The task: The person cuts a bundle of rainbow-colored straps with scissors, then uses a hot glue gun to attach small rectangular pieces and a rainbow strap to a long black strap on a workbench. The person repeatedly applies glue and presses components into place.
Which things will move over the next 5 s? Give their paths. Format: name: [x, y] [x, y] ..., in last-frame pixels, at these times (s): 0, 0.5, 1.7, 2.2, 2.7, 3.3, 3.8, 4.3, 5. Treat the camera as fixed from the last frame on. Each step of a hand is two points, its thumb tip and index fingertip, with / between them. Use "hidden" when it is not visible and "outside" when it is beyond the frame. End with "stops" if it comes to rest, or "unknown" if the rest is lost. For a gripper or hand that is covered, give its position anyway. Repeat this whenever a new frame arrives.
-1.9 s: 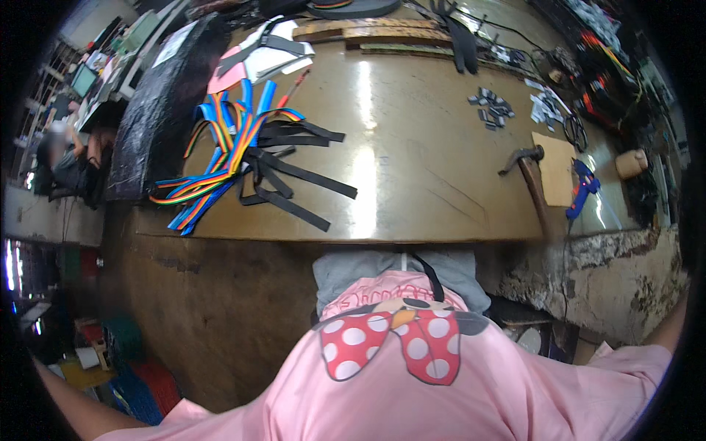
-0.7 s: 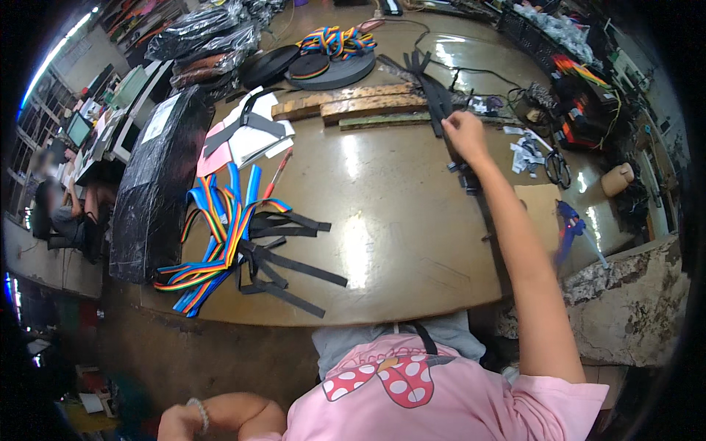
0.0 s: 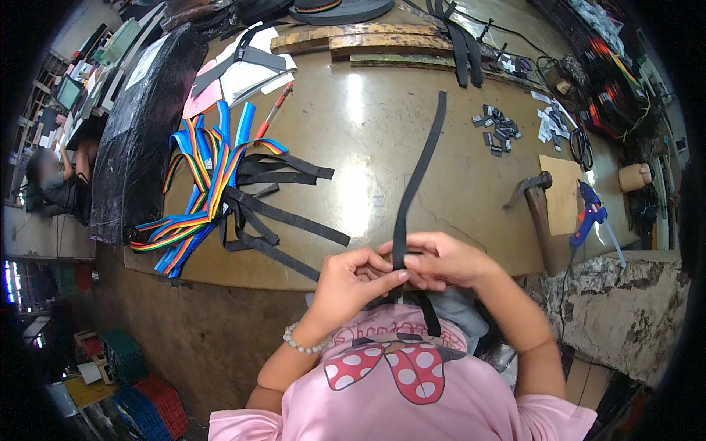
long black strap: [410, 193] [385, 182] [386, 180] stops
blue hot glue gun: [590, 209] [590, 209] [443, 191] [438, 168] [595, 188] [585, 206] stops
rainbow strap: hidden hidden hidden hidden hidden [198, 195] [383, 186] [390, 194] [392, 197]
left hand: [401, 272]/[392, 273] [387, 275]/[384, 261] [384, 295]/[390, 270] [381, 297]/[392, 270] [292, 261]/[290, 239] [188, 211]/[188, 204] [373, 208]/[364, 199] [382, 200]/[370, 194] [379, 207]/[383, 196]
right hand: [400, 255]/[387, 254] [379, 111]/[390, 104] [445, 212]/[458, 174] [434, 186]/[447, 158] [593, 189]/[595, 194] [522, 200]/[526, 185] [396, 208]/[394, 179] [400, 197]/[404, 194] [437, 222]/[448, 224]

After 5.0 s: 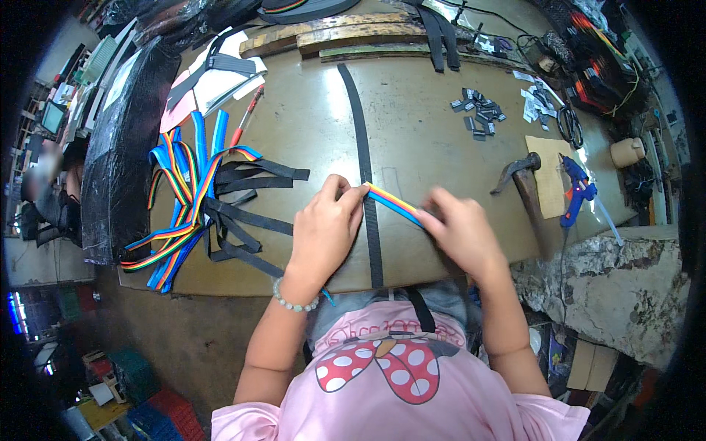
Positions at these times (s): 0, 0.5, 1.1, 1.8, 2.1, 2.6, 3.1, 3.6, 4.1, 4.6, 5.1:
long black strap: [365, 171] [365, 171] [365, 171] [365, 171] [365, 171] [365, 171] [365, 171] [365, 171] [365, 171] [365, 171] [376, 192]
blue hot glue gun: [578, 187] [579, 179] [407, 162] [585, 164] [586, 202] stops
rainbow strap: [373, 192] [371, 191] [372, 190] [369, 192] [371, 194] [374, 199] [380, 209] [378, 208] [377, 208] [372, 210] [371, 210]
small black label: hidden hidden hidden [479, 136] [479, 136] [478, 140] [435, 183] [388, 205] [389, 209] [385, 206] [384, 205]
left hand: [360, 203]/[363, 192] [359, 196]/[352, 193] [361, 197]/[353, 196] [356, 198]/[348, 196] [356, 201]/[349, 198] [360, 207]/[352, 205] [363, 221]/[361, 213] [363, 227]/[363, 214] [362, 245]/[363, 217] [366, 296]/[379, 240] [374, 256]/[369, 218]
right hand: [422, 214]/[434, 215] [574, 179]/[583, 184] [417, 177]/[435, 145] [578, 171]/[579, 171] [571, 200]/[572, 208] [482, 151]/[485, 146] [446, 184]/[440, 177] [394, 221]/[392, 212] [398, 227]/[400, 219] [395, 220]/[390, 209] [391, 217]/[386, 210]

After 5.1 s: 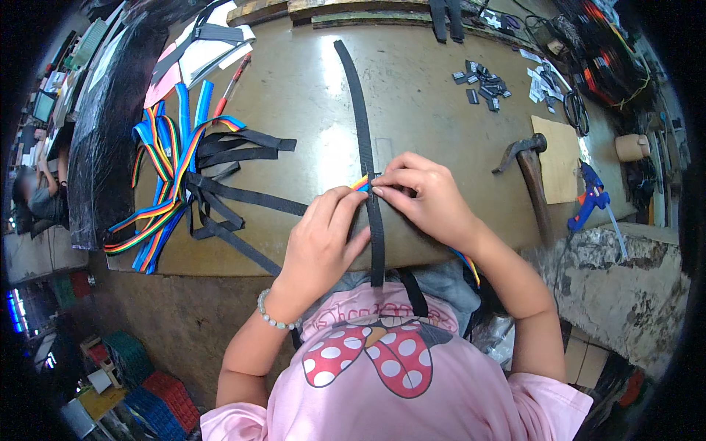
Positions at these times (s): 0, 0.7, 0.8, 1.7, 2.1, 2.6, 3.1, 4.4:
long black strap: [366, 163] [368, 167] [369, 167] [363, 138] [362, 136] [364, 138] [400, 146] [391, 147]
rainbow strap: [363, 184] [360, 183] [361, 184] [382, 191] [380, 193] [381, 192] [383, 201] [386, 201]
small black label: [377, 179] hidden hidden [375, 183] [375, 181] [375, 181] [385, 195] [385, 191]
claw hammer: [534, 180] [534, 180] [534, 180] [534, 180] [534, 180] [534, 180] [534, 180] [493, 161]
left hand: [365, 234]/[361, 192] [364, 197]/[355, 188] [365, 195]/[355, 187] [365, 190]/[366, 172] [365, 190]/[367, 171] [365, 192]/[367, 170] [358, 208]/[375, 181] [371, 200]/[380, 179]
right hand: [384, 193]/[379, 185] [383, 191]/[381, 180] [383, 191]/[382, 179] [402, 192]/[386, 178] [405, 197]/[388, 180] [408, 199]/[390, 182] [526, 182]/[545, 169] [491, 187]/[497, 169]

